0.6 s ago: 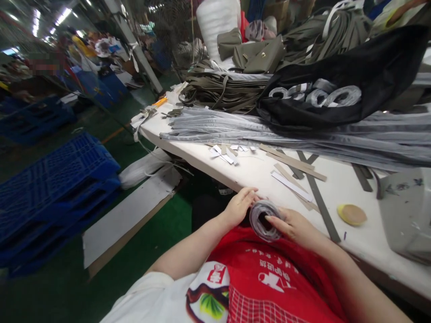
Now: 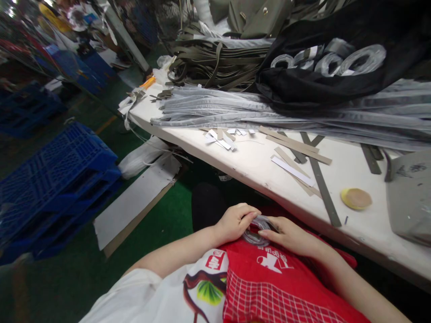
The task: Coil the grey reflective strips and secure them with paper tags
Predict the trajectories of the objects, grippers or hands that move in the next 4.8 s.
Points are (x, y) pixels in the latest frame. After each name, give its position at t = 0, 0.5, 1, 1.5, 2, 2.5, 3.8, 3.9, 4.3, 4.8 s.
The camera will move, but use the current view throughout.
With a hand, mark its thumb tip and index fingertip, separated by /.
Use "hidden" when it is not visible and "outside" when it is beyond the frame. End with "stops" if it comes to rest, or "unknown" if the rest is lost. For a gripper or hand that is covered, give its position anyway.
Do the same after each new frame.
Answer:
grey reflective strip: (259, 231) (254, 234) (253, 233) (252, 233) (250, 233) (247, 230) (244, 229) (245, 227) (250, 231) (250, 228)
white and brown paper tag: (292, 170) (286, 166) (285, 159) (284, 162) (287, 164) (270, 187) hidden hidden (255, 222) (253, 211)
right hand: (259, 233)/(257, 232) (294, 179)/(290, 179) (295, 170)/(293, 171) (294, 170)/(293, 172) (299, 168)/(298, 170) (277, 197)/(278, 188) (253, 221)/(257, 228) (255, 224)/(261, 228) (256, 211)/(259, 218) (249, 208)/(251, 216)

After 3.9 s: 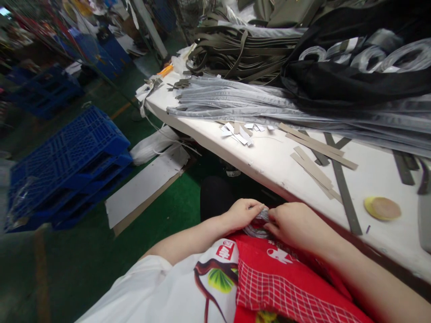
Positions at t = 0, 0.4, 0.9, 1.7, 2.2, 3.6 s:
grey reflective strip: (259, 223) (264, 228) (265, 225) (269, 227) (265, 214) (305, 214)
white and brown paper tag: hidden (270, 220) (269, 209) (273, 215) (277, 209) (306, 218)
left hand: (265, 207)/(268, 212) (273, 214)/(269, 218) (269, 213)/(267, 214) (276, 220)/(268, 212) (279, 207)/(277, 203) (305, 210)/(299, 203)
right hand: (270, 222)/(275, 226) (272, 209)/(274, 216) (266, 205)/(266, 214) (270, 215)/(274, 219) (285, 221)/(275, 205) outside

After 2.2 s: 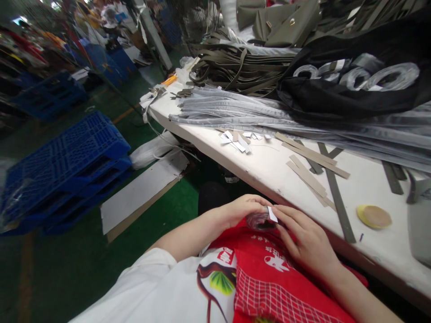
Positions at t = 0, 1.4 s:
grey reflective strip: (261, 220) (298, 220)
white and brown paper tag: (272, 214) (294, 224)
left hand: (273, 213)/(272, 209) (298, 216)/(293, 210)
right hand: (280, 227)/(270, 211) outside

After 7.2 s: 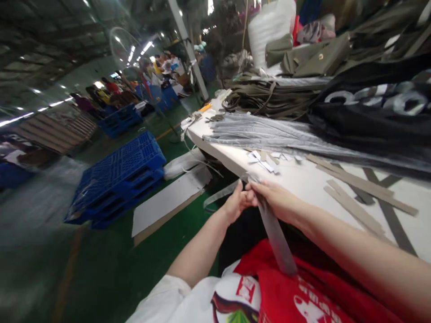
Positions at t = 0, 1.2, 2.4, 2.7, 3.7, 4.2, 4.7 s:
grey reflective strip: (266, 215) (271, 246) (260, 250) (269, 252) (282, 203) (321, 187) (284, 196)
left hand: (237, 179)/(255, 193) (272, 232)/(277, 256) (255, 236)/(253, 261) (256, 250)/(251, 257) (279, 172)/(281, 166) unknown
right hand: (249, 184)/(247, 191) (280, 246)/(269, 235) (280, 245)/(276, 248) (286, 247)/(283, 250) (295, 248)/(280, 257) (337, 214)/(338, 188) (285, 227)/(293, 195)

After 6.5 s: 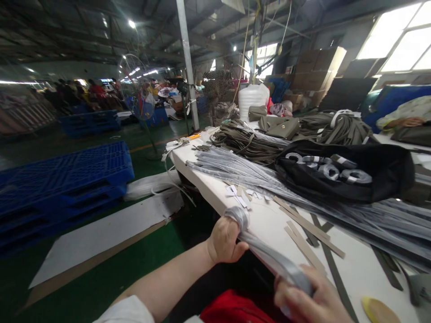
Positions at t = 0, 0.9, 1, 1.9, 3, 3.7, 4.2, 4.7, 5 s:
grey reflective strip: (259, 247) (270, 254) (263, 246) (280, 252) outside outside outside (326, 309) (316, 317)
left hand: (251, 244)/(251, 230) (267, 241)/(266, 273) (265, 225)/(270, 257) (278, 233)/(285, 251) outside outside outside (338, 280)/(334, 293) (328, 292)/(326, 304)
right hand: (277, 286)/(273, 304) (292, 253)/(287, 240) (276, 259)/(269, 247) (285, 260)/(273, 261) outside unknown

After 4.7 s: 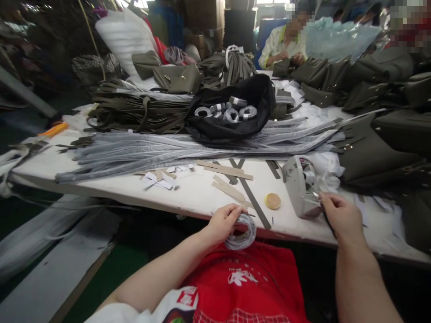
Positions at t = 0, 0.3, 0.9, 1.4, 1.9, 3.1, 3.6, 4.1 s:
grey reflective strip: (240, 231) (237, 241) (223, 246) (216, 247) (217, 251) (219, 257) (220, 255) (220, 252)
brown paper tag: (228, 192) (228, 192) (227, 190) (222, 201) (223, 201) (224, 192) (225, 201) (218, 205)
left hand: (243, 207)/(246, 214) (240, 219)/(243, 225) (225, 223)/(230, 227) (219, 223)/(223, 227) (220, 226)/(225, 231) (222, 232)/(227, 236) stops
right hand: (323, 194)/(322, 195) (267, 205)/(266, 201) (240, 194)/(238, 196) (235, 209)/(235, 207) (236, 206)/(236, 209) (238, 195)/(237, 195) (240, 205)/(239, 202) (229, 215)/(229, 211)

